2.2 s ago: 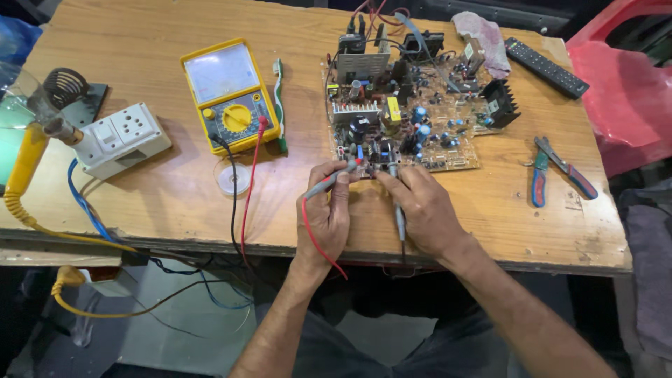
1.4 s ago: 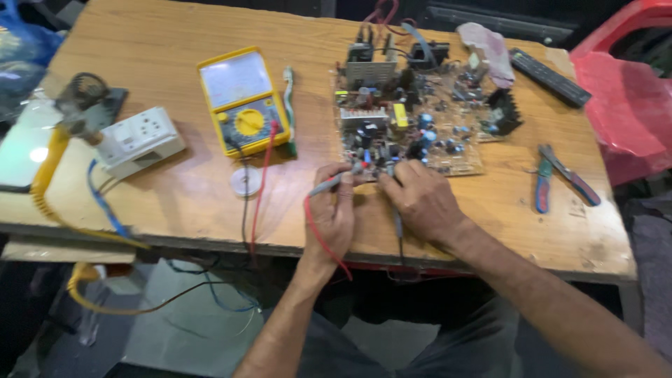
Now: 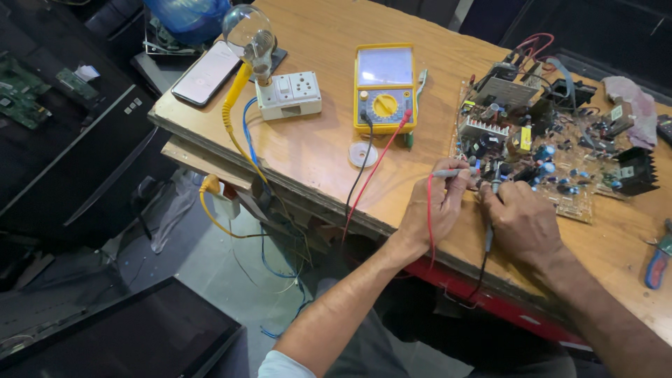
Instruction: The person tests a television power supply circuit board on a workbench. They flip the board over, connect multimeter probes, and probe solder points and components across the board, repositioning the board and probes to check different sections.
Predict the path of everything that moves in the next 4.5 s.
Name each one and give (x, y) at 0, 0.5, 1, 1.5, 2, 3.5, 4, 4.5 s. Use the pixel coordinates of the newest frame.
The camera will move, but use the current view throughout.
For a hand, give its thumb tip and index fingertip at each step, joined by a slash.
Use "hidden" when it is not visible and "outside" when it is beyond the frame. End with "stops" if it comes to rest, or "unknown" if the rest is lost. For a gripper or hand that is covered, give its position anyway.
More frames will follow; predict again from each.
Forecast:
television circuit board: (546, 141) (546, 141) (546, 141) (546, 141) (546, 141) (546, 141) (546, 141) (528, 142)
grey probe with red lead: (454, 172) (448, 176) (469, 168) (470, 156) (471, 146) (528, 164) (525, 164) (535, 159)
grey probe with black lead: (491, 218) (564, 210) (625, 204) (636, 190) (633, 187) (585, 190) (625, 186) (653, 174)
left hand: (465, 174)/(466, 167) (463, 177)/(467, 172) (485, 168)/(488, 161) (485, 156)/(485, 149) (485, 144)/(485, 136) (540, 167)/(543, 148) (537, 166)/(543, 147) (552, 159)/(562, 143)
right hand: (489, 202)/(484, 189) (552, 190)/(557, 179) (615, 178)/(625, 164) (623, 168)/(638, 155) (608, 171)/(606, 157) (559, 179)/(565, 162) (608, 167)/(610, 149) (640, 163)/(667, 155)

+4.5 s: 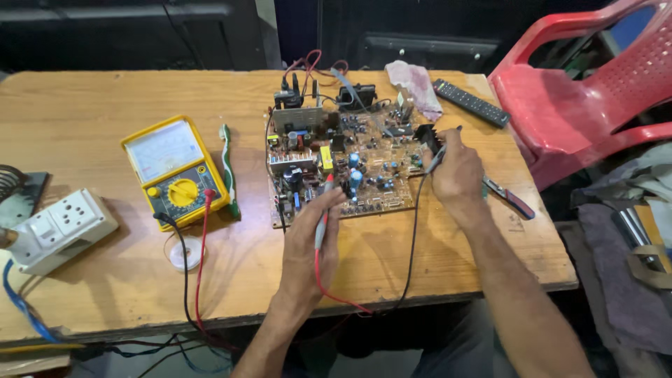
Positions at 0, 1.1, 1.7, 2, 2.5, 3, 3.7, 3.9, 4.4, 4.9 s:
television circuit board: (346, 158) (449, 125) (335, 178) (326, 178) (350, 175) (356, 164) (345, 159) stops
grey probe with red lead: (322, 218) hidden hidden hidden (240, 208) (252, 186) (295, 228) (289, 225) (293, 217) (285, 216)
grey probe with black lead: (439, 155) (507, 122) (219, 289) (361, 312) (465, 208) (461, 194) (387, 238) (378, 240) (373, 238) (380, 229)
left hand: (338, 210)/(337, 192) (444, 25)/(457, 27) (172, 172)/(232, 175) (199, 195)/(222, 194) (258, 197)/(266, 192) (262, 177)/(261, 179) (312, 222)/(311, 205) (305, 218)/(304, 207) (310, 213)/(308, 196) (304, 207)/(299, 195)
right hand: (427, 151)/(440, 136) (501, 95)/(510, 58) (239, 319)/(207, 309) (337, 315)/(335, 286) (447, 200)/(456, 188) (447, 180)/(453, 170) (364, 223)/(367, 207) (357, 222)/(358, 208) (351, 220)/(355, 208) (352, 216)/(352, 205)

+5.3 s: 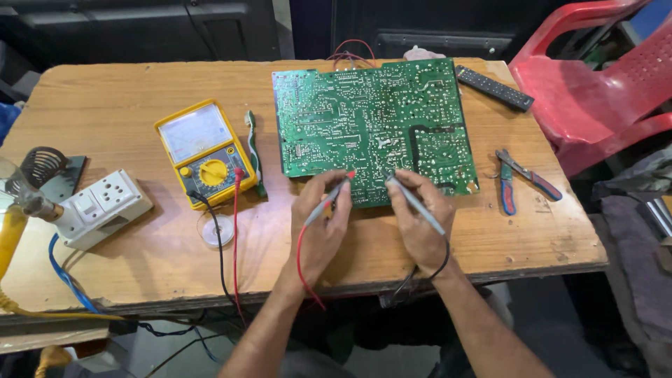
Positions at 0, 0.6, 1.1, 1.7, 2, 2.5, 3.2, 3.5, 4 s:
grey probe with red lead: (327, 201) (346, 212) (345, 207) (345, 206) (345, 206) (346, 200) (345, 203) stops
grey probe with black lead: (418, 206) (413, 221) (407, 215) (404, 215) (405, 211) (403, 210) (403, 214) stops
left hand: (346, 186)/(342, 172) (363, 200)/(362, 185) (362, 196)/(360, 180) (361, 195)/(360, 179) (362, 193)/(361, 178) (359, 190)/(357, 176) (359, 191)/(357, 177) (358, 193)/(358, 179) (360, 197)/(359, 183)
right hand: (392, 187)/(395, 172) (390, 200)/(394, 186) (383, 197)/(387, 183) (382, 197)/(384, 182) (383, 194)/(385, 181) (381, 192)/(382, 178) (379, 195)/(380, 179) (379, 196)/(381, 180) (381, 201)/(383, 186)

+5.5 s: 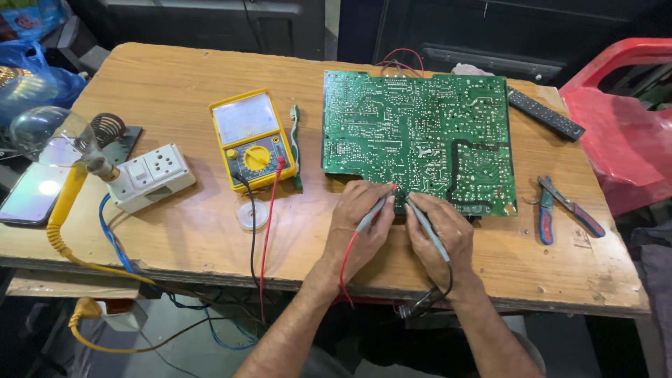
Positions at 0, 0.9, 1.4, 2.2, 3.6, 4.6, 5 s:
grey probe with red lead: (375, 210) (374, 211) (374, 209) (361, 178) (375, 153) (377, 153) (381, 151)
left hand: (390, 201)/(391, 184) (389, 201)/(391, 187) (389, 199)/(391, 186) (384, 171)/(375, 161) (391, 165)/(388, 168) (391, 166)/(388, 169) (395, 163)/(390, 163)

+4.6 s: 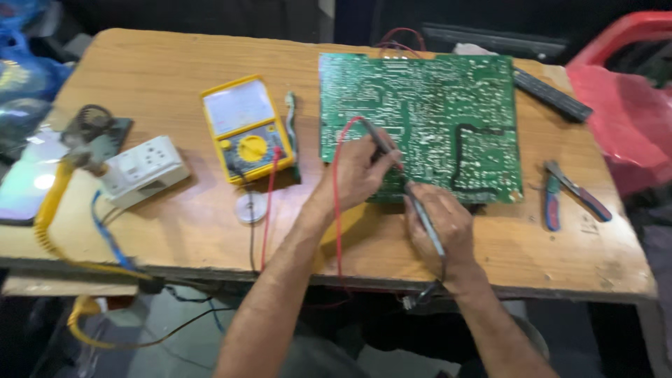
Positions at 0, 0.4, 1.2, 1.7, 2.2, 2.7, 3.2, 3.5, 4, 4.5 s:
grey probe with red lead: (381, 142) (386, 139) (379, 144) (381, 143) (379, 144) (378, 143) (376, 129) (390, 105) (387, 114) (389, 116)
grey probe with black lead: (425, 222) (426, 216) (427, 221) (427, 221) (425, 222) (425, 221) (454, 203) (460, 185) (444, 189) (445, 190)
left hand: (396, 155)/(393, 158) (401, 152)/(395, 152) (395, 157)/(390, 159) (398, 155)/(393, 155) (396, 157)/(391, 158) (396, 155)/(392, 158) (396, 137)/(394, 140) (407, 114)/(405, 116) (406, 123)/(403, 126) (408, 125)/(405, 128)
right hand: (408, 201)/(413, 187) (410, 198)/(415, 185) (410, 202)/(415, 190) (409, 200)/(414, 187) (407, 202)/(412, 189) (407, 202)/(412, 188) (435, 182)/(445, 165) (437, 162)/(443, 150) (425, 167)/(431, 157) (425, 170)/(430, 158)

